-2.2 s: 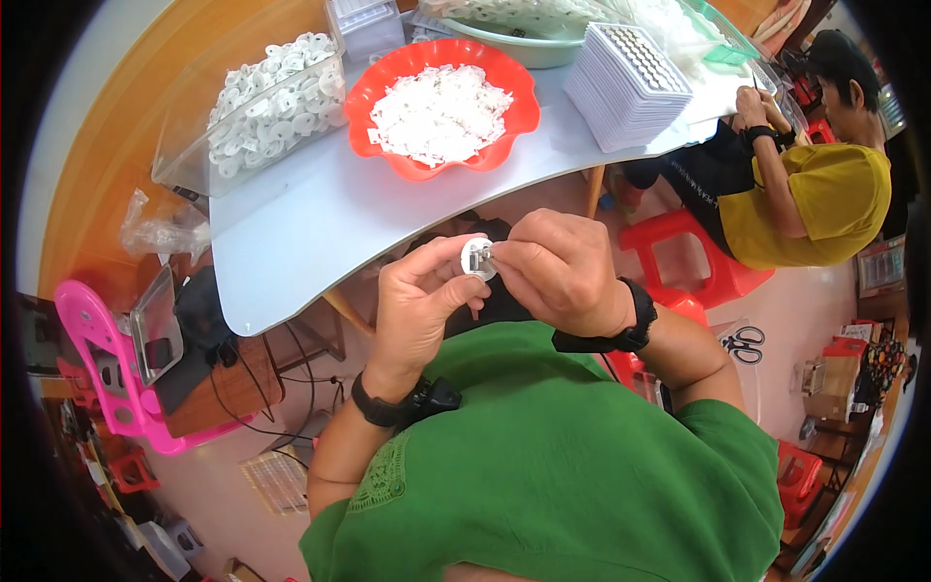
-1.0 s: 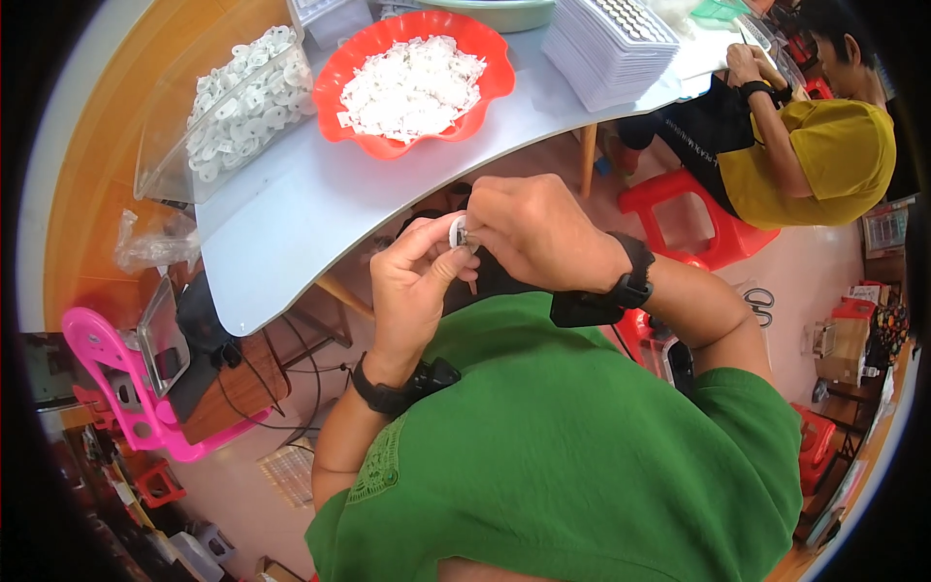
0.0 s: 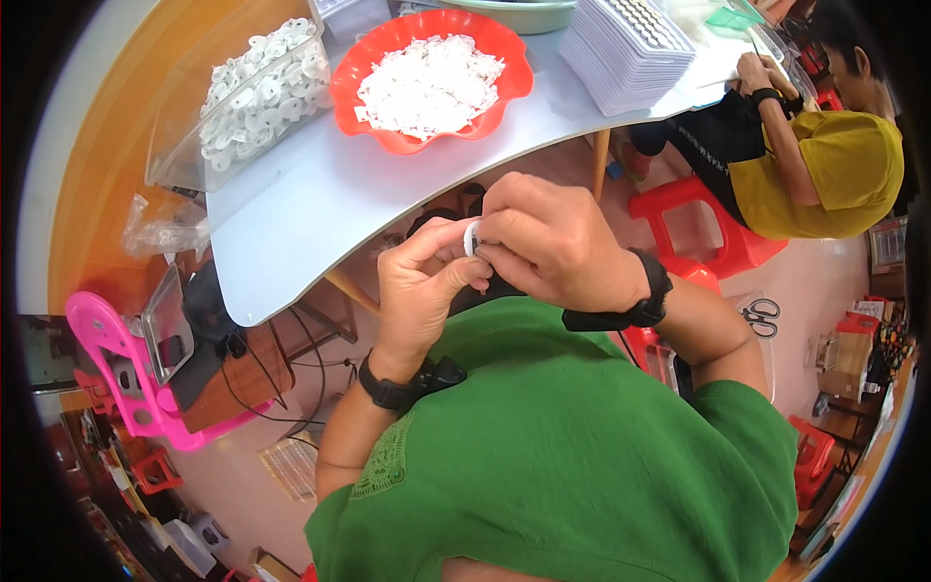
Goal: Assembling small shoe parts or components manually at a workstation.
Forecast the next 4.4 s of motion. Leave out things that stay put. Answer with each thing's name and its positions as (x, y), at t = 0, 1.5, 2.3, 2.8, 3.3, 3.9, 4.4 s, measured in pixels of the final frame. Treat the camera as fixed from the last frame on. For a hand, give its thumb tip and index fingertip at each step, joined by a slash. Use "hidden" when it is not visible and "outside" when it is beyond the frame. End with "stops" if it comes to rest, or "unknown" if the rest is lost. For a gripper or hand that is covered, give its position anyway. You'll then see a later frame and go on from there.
round white plastic LED housing: (471, 239) (444, 226) (412, 224) (427, 197) (429, 204) (448, 237) (450, 243)
small white plastic battery cover: hidden hidden hidden (433, 160) (436, 198) (454, 234) (455, 242)
left hand: (489, 260)/(484, 220) (436, 232)/(450, 214) (401, 234)/(420, 210) (409, 193)/(437, 168) (436, 206)/(441, 194) (462, 257)/(448, 200) (467, 265)/(450, 210)
right hand: (497, 238)/(503, 226) (467, 102)/(459, 95) (448, 105)/(445, 105) (445, 157)/(434, 150) (456, 197)/(452, 197) (469, 224)/(470, 218) (470, 235)/(468, 226)

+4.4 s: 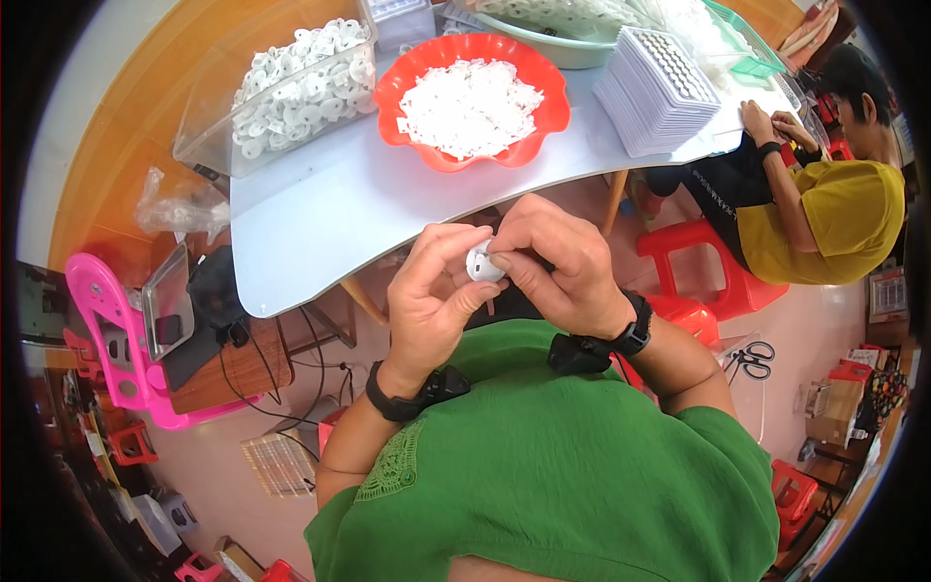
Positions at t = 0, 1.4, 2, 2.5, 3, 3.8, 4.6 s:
round white plastic LED housing: (484, 262) (482, 264) (481, 259) (478, 256) (479, 269) (233, 89) hidden
left hand: (497, 285)/(488, 231) (494, 285)/(488, 235) (490, 281)/(484, 226) (485, 274)/(482, 226) (475, 264)/(485, 240) (255, 73)/(269, 66) (359, 224)/(375, 214)
right hand: (503, 257)/(505, 249) (507, 262)/(515, 256) (505, 259)/(517, 252) (499, 254)/(504, 243) (493, 264)/(496, 261) outside outside

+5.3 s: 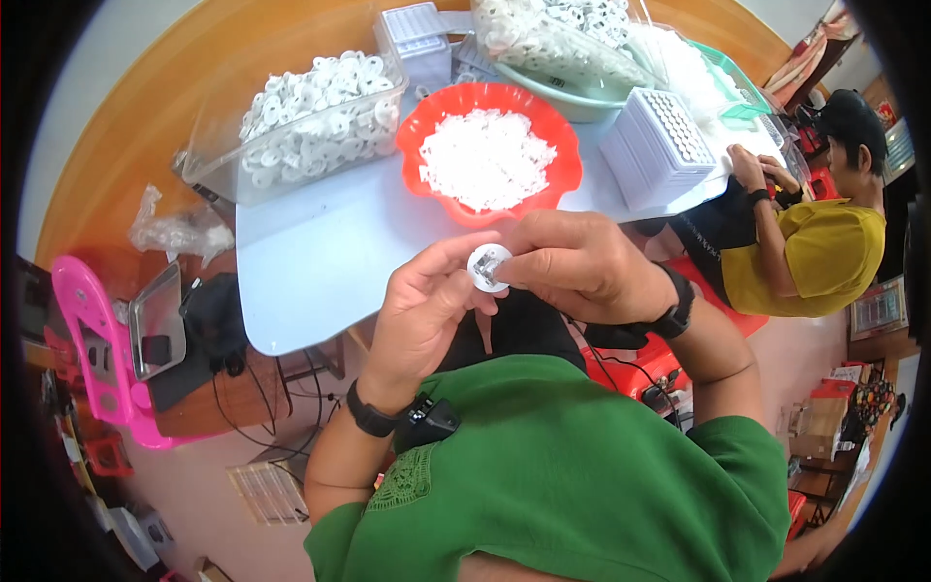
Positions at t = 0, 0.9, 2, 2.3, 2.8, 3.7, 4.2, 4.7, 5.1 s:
round white plastic LED housing: (490, 268) (491, 296) (481, 287) (495, 289) (496, 301) (503, 300) (478, 293) (479, 291) (491, 294)
silver button battery: hidden hidden hidden (553, 276) (502, 302) hidden hidden hidden hidden
left hand: (462, 267)/(486, 234) (479, 302)/(489, 282) (473, 296)/(478, 263) (488, 304)/(495, 270) (498, 318)/(501, 283) (503, 312)/(508, 284) (473, 303)/(478, 276) (472, 302)/(479, 274) (482, 304)/(491, 274)
right hand: (525, 282)/(511, 271) (517, 297)/(515, 288) (708, 155)/(708, 152) (575, 277)/(581, 269) (517, 305)/(522, 301) (510, 302)/(517, 286) (704, 141)/(700, 138) (689, 143)/(691, 141) (707, 149)/(711, 148)

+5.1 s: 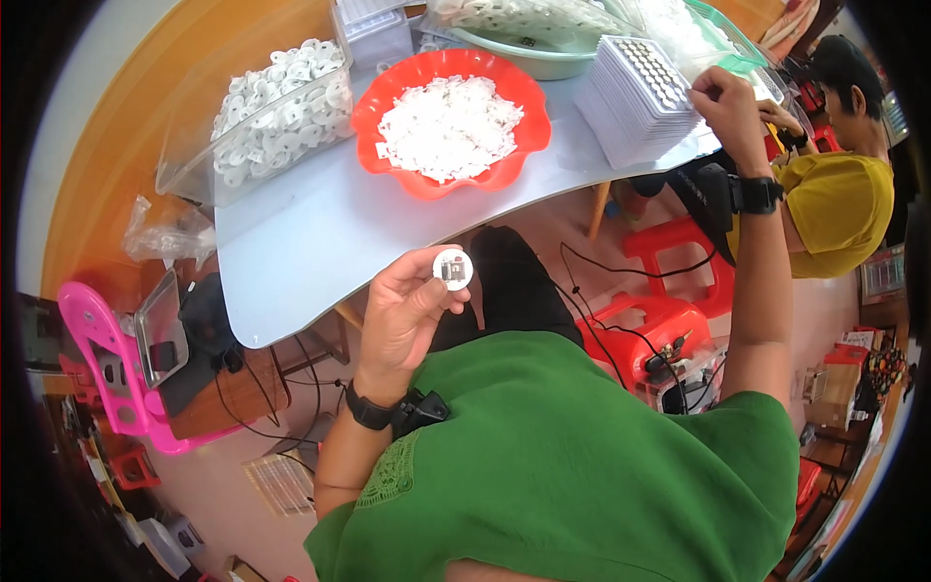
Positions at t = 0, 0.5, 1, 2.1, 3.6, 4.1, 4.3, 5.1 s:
round white plastic LED housing: (452, 269) (468, 275) (468, 284) (462, 276) (452, 280) (457, 275) stops
silver button battery: hidden (491, 271) (475, 286) (468, 278) hidden hidden hidden hidden
left hand: (441, 280)/(453, 247) (459, 292)/(467, 255) (470, 302)/(472, 265) (465, 287)/(469, 260) (461, 300)/(458, 264) (470, 297)/(460, 257) (478, 298)/(465, 262) (475, 297)/(466, 263)
right hand: (694, 97)/(698, 96) (512, 272)/(512, 261) (490, 285)/(490, 279) (481, 280)/(491, 273) (471, 287)/(472, 273) (476, 281)/(476, 275) stops

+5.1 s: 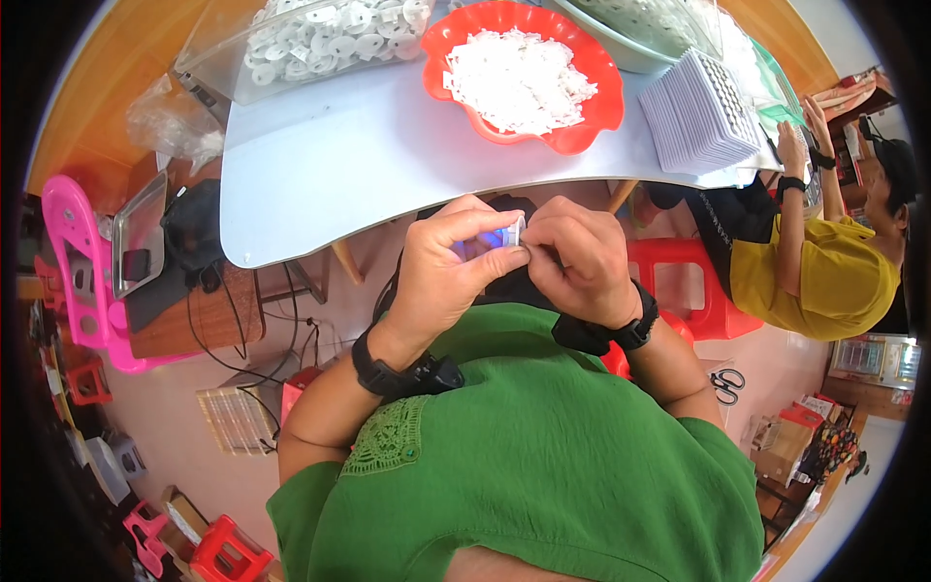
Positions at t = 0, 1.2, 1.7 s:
round white plastic LED housing: (514, 231) (534, 229) (522, 239)
left hand: (524, 257)/(520, 220) (531, 248)/(533, 201) (515, 249)/(527, 217)
right hand: (534, 244)/(540, 239) (556, 242)/(552, 210) (536, 249)/(542, 244)

